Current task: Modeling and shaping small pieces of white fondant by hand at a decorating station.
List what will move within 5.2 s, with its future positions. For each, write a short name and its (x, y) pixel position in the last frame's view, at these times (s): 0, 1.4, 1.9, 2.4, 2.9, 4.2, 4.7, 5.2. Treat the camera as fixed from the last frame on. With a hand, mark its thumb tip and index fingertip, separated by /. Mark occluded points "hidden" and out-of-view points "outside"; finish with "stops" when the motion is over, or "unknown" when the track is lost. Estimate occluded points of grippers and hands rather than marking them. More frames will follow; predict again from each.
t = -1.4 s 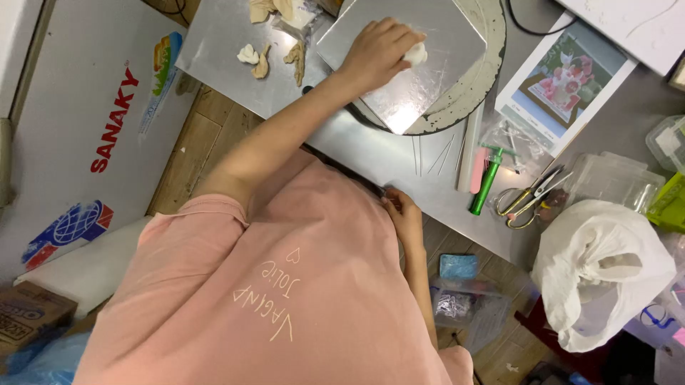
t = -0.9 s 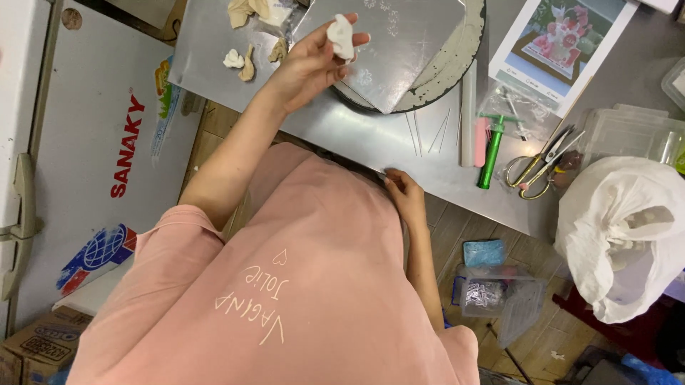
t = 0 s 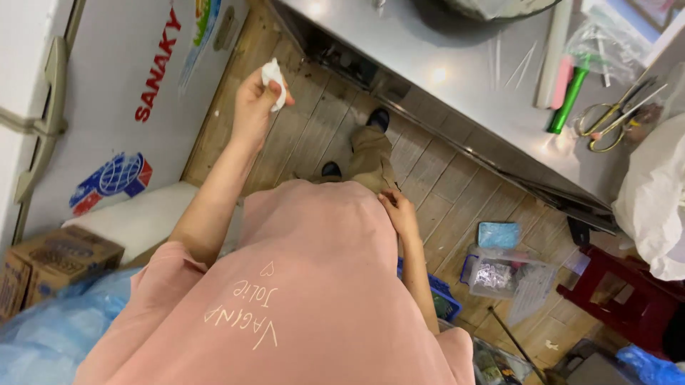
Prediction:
large white fondant lump: (274, 83) (441, 73) outside outside outside stops
left hand: (276, 81)/(284, 82) (416, 64)/(415, 62) outside outside outside outside outside outside
right hand: (380, 196)/(384, 190) (420, 87)/(413, 85) outside outside outside outside outside outside

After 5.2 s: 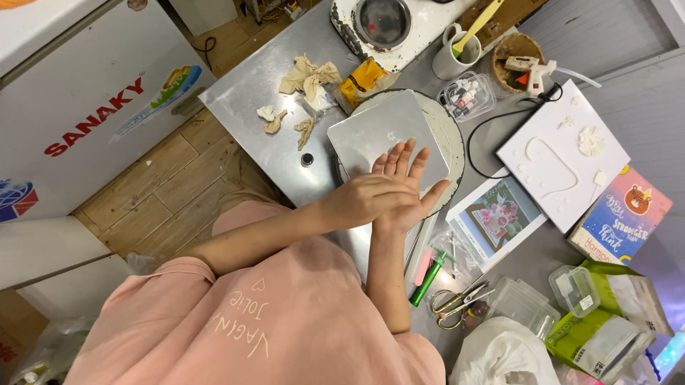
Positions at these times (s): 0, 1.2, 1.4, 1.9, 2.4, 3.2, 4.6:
tiny white fondant piece: hidden hidden hidden hidden hidden (423, 192) (541, 155)
left hand: (401, 200)/(407, 197) (399, 259)/(416, 211) (398, 262)/(418, 213) (399, 261)/(419, 202) (400, 265)/(422, 213) (363, 152)/(413, 165) (409, 113)/(424, 121)
right hand: (450, 183)/(426, 152) (485, 211)/(467, 164) (485, 211)/(469, 163) (488, 214)/(471, 165) (486, 215)/(469, 166) (410, 193)/(424, 184) (543, 153)/(545, 154)

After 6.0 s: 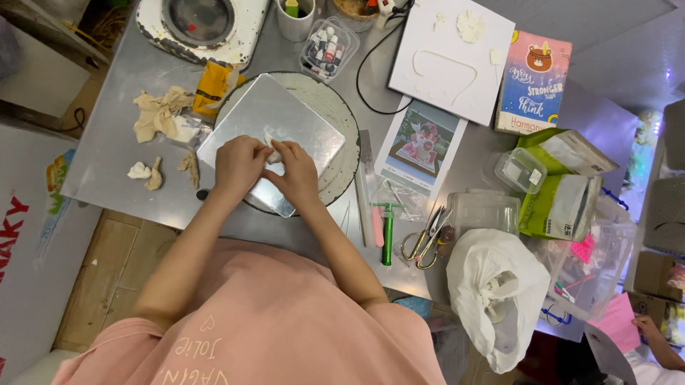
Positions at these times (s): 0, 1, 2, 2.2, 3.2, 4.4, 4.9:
tiny white fondant piece: hidden (315, 170) (326, 173) (323, 169) (291, 175) hidden hidden
left hand: (271, 152)/(264, 153) (307, 175)/(308, 176) (319, 179)/(320, 180) (317, 174)/(316, 177) (291, 178)/(278, 171) (341, 212)/(339, 177) (341, 230)/(340, 180)
right hand: (260, 173)/(273, 143) (314, 188)/(318, 167) (320, 175)/(328, 175) (321, 170)/(327, 171) (293, 153)/(298, 146) (402, 147)/(372, 119) (417, 154)/(384, 113)

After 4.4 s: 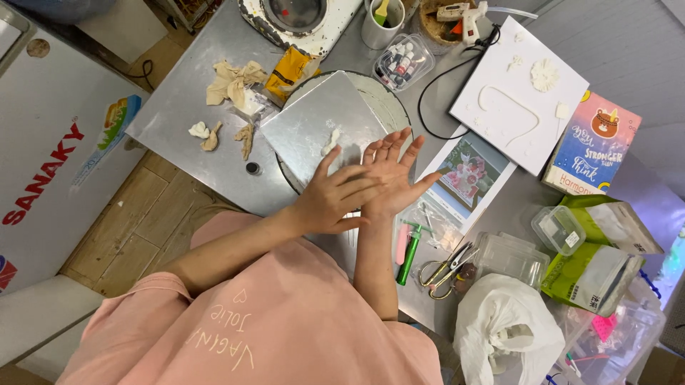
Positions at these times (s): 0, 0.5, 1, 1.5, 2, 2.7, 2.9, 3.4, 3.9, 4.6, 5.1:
left hand: (372, 222)/(378, 188) (369, 239)/(380, 191) (368, 234)/(374, 180) (370, 234)/(375, 182) (374, 241)/(385, 189) (375, 232)/(385, 179) (373, 232)/(381, 178) (374, 238)/(383, 189) (310, 140)/(364, 138) (319, 154)/(371, 146) (335, 151)/(380, 146)
right hand: (445, 173)/(423, 140) (458, 184)/(436, 137) (459, 185)/(439, 137) (458, 185)/(438, 138) (455, 182)/(433, 136) (456, 182)/(436, 135) (458, 182)/(438, 136) (457, 184)/(434, 135) (400, 165)/(405, 157) (384, 177)/(397, 176) (397, 180)/(406, 177)

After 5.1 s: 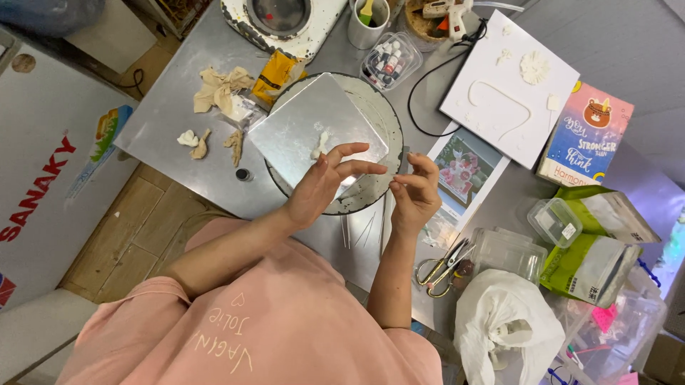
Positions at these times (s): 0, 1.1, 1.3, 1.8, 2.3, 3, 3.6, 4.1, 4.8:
tiny white fondant piece: (392, 180) (511, 121) hidden hidden hidden hidden hidden hidden hidden
tiny white fondant piece: hidden hidden hidden hidden hidden (310, 116) (330, 153) (331, 159) (326, 148)
left hand: (322, 156)/(369, 149) (311, 132)/(310, 115) (321, 152)/(316, 129) (319, 145)/(320, 136) (321, 148)/(313, 143) (306, 111)/(310, 115) (328, 151)/(323, 148) (326, 164)/(322, 161) (314, 159)/(311, 151)
right hand: (388, 182)/(397, 178) (515, 120)/(508, 126) (497, 139)/(492, 144) (357, 179)/(365, 168) (313, 168)/(332, 153) (323, 146)/(335, 133) (334, 161)/(334, 152) (337, 160)/(335, 165) (335, 136)/(336, 133)

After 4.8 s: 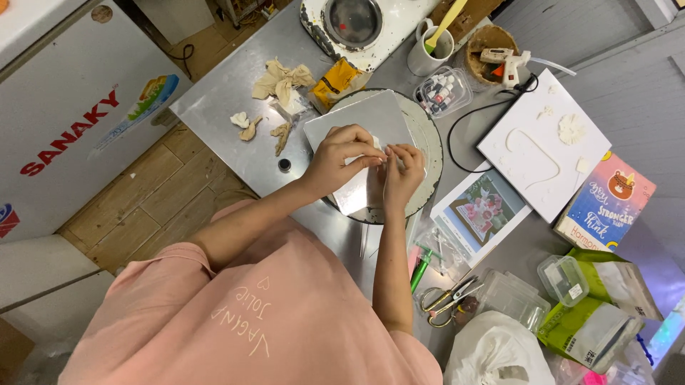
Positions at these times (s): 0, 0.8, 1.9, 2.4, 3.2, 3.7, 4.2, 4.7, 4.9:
white square board with fondant decorations: (544, 145) (544, 145) (539, 136) (535, 136) (535, 136) (535, 136) (513, 135) stops
left hand: (379, 165)/(377, 158) (376, 176)/(374, 178) (400, 176)/(384, 178) (392, 176)/(380, 177) (390, 175)/(391, 166) (368, 165)/(368, 161) (389, 163)/(390, 159) (379, 160)/(385, 154) (370, 157)/(389, 146)
right hand: (390, 150)/(391, 147) (459, 180)/(463, 174) (530, 213)/(524, 218) (553, 219)/(550, 225) (390, 165)/(390, 160) (531, 206)/(531, 209) (502, 203)/(526, 201) (530, 213)/(544, 205) (526, 214)/(538, 202)

